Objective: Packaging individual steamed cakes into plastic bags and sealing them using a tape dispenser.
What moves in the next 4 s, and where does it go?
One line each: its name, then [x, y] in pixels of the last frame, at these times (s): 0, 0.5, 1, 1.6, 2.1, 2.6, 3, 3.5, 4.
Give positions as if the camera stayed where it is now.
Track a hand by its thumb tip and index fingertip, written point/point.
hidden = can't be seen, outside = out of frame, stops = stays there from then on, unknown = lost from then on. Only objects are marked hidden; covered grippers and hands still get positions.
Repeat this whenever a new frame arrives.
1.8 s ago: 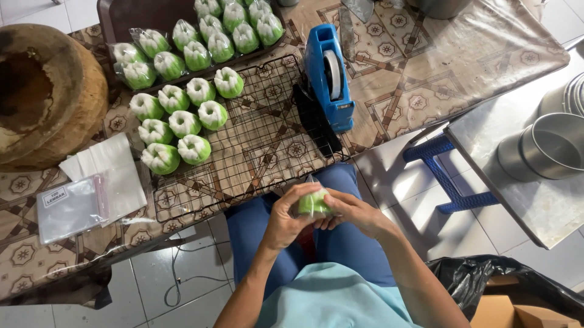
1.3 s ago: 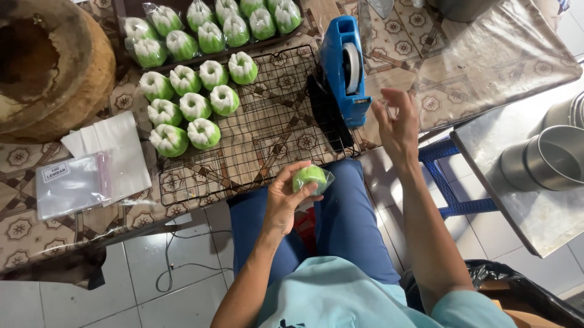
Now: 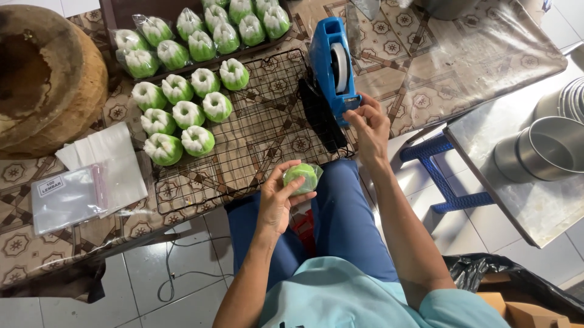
green and white steamed cake in clear wrapper: [300, 179] [303, 176] [303, 179] [306, 178] [311, 185] [319, 199] [314, 194] [303, 185] [298, 185]
left hand: [303, 177]/[298, 161] [304, 171]/[302, 158] [312, 173]/[308, 162] [323, 188]/[313, 164] [323, 196]/[320, 173] [327, 216]/[330, 189] [323, 210]/[325, 178] [306, 200]/[302, 167] [302, 197]/[299, 166]
right hand: [347, 113]/[346, 116] [358, 125]/[354, 129] [325, 185]/[328, 192] [323, 178]/[334, 181] [328, 186]/[337, 185] [336, 203]/[337, 191] [329, 185]/[329, 184] [349, 89]/[360, 83] [341, 88]/[341, 96]

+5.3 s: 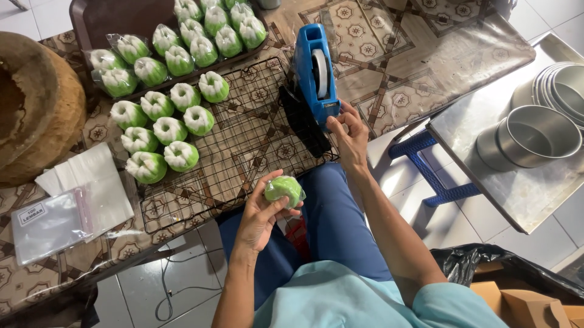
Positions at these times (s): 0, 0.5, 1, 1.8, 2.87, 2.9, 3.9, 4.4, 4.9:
green and white steamed cake in clear wrapper: [284, 191] [287, 192] [290, 191] [295, 184] [294, 188] [296, 189] [299, 194] [306, 194] [297, 194]
left hand: [287, 198]/[282, 171] [291, 201]/[286, 175] [294, 199]/[291, 173] [300, 193]/[297, 169] [302, 194]/[298, 171] [303, 195]/[299, 172] [304, 212]/[306, 179] [319, 220]/[308, 165] [316, 210]/[304, 172]
right hand: [329, 117]/[330, 126] [332, 114]/[334, 119] [334, 113]/[337, 120] [338, 153]/[342, 164] [313, 184]/[323, 186] [314, 184]/[323, 187] [317, 171]/[305, 172] [310, 198]/[299, 175] [303, 202]/[301, 172]

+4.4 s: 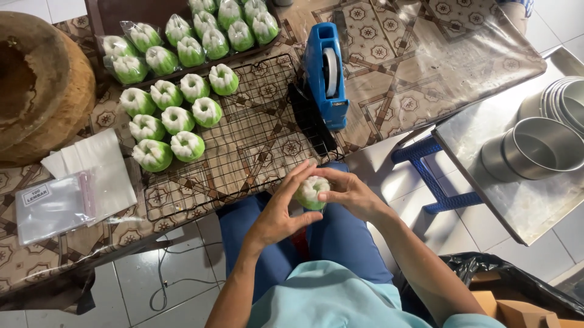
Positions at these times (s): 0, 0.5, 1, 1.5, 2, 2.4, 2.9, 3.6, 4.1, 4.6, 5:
green and white steamed cake in clear wrapper: [313, 192] [303, 192] [288, 188] [239, 139] outside outside outside outside stops
left hand: [326, 219]/[317, 164] [322, 209]/[312, 170] [304, 200]/[295, 169] [261, 152]/[241, 117] [165, 5]/outside [176, 8]/outside outside [96, 177]/[88, 168] [120, 200]/[109, 191] [112, 196]/[112, 197] [142, 209]/[129, 190]
right hand: [317, 197]/[307, 173] [309, 201]/[308, 170] [320, 183]/[312, 177] [309, 198]/[305, 192] [313, 194]/[309, 187] [319, 179]/[315, 173] [322, 190]/[317, 185] [314, 187]/[308, 188] stops

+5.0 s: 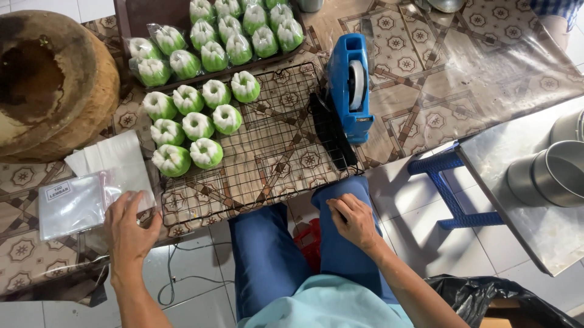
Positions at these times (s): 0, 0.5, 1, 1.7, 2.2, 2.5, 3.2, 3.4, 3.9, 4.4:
clear plastic bag: [119, 200] [119, 205] [110, 184] [226, 207] [313, 239] [317, 235] [309, 235] [307, 233] [316, 207] [324, 210]
left hand: [157, 213]/[145, 194] [138, 200]/[142, 201] [113, 195]/[114, 193] [212, 209]/[220, 214] [307, 227]/[308, 229] [308, 216]/[305, 231] [312, 223]/[312, 250] [313, 224]/[318, 250] [297, 206]/[311, 201] [296, 206]/[297, 209]
right hand: [334, 203]/[329, 204] [333, 203]/[329, 204] [333, 203]/[330, 204] [329, 207]/[326, 198] [315, 214]/[317, 222] [324, 205]/[324, 201] [326, 253]/[318, 235] [323, 241]/[323, 241] [323, 226]/[320, 205] [325, 223]/[305, 214]

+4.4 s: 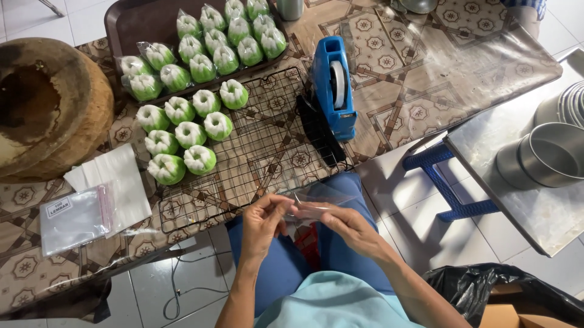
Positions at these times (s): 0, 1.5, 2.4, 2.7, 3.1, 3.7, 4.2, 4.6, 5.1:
clear plastic bag: [315, 203] [308, 205] [302, 212] [302, 210] [305, 210] [305, 205] [297, 206] [294, 208] [294, 211]
left hand: [289, 202]/[291, 205] [274, 192]/[269, 205] [265, 193]/[268, 202] [267, 195]/[269, 201] [264, 191]/[267, 185] [270, 194]/[263, 171] [283, 200]/[273, 181] [278, 196]/[276, 192] [280, 201]/[278, 185]
right hand: [316, 214]/[297, 208] [296, 225]/[288, 219] [304, 234]/[293, 221] [298, 230]/[281, 218] [297, 227]/[280, 206] [289, 225]/[276, 205] [290, 229]/[276, 214] [296, 232]/[272, 217] [290, 229]/[273, 211]

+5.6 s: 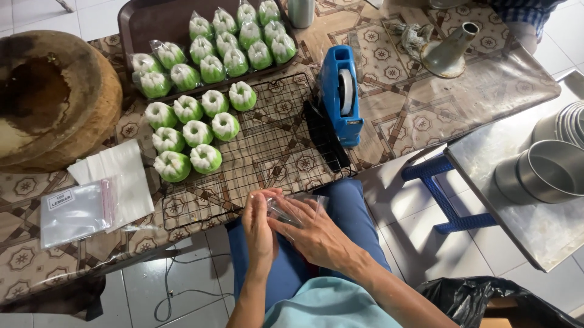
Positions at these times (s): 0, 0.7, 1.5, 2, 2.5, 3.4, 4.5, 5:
clear plastic bag: [294, 210] [243, 204] [227, 185] [228, 184] [232, 178] [243, 181] [257, 185] [264, 187]
green and white steamed cake: [242, 97] [242, 97] [239, 96] [240, 98] [263, 114] [298, 152] [300, 179] [301, 179]
left hand: [259, 195]/[275, 199] [196, 191]/[216, 192] [182, 180]/[197, 181] [185, 179]/[199, 178] [185, 175]/[203, 172] [191, 180]/[211, 178] [218, 182]/[237, 174] [223, 184]/[240, 173]
right hand: [285, 231]/[268, 219] [283, 171]/[276, 162] [239, 109]/[240, 84] [234, 101]/[240, 81] [270, 109]/[266, 97] [311, 144]/[299, 131] [317, 181]/[310, 169] [315, 182]/[307, 170]

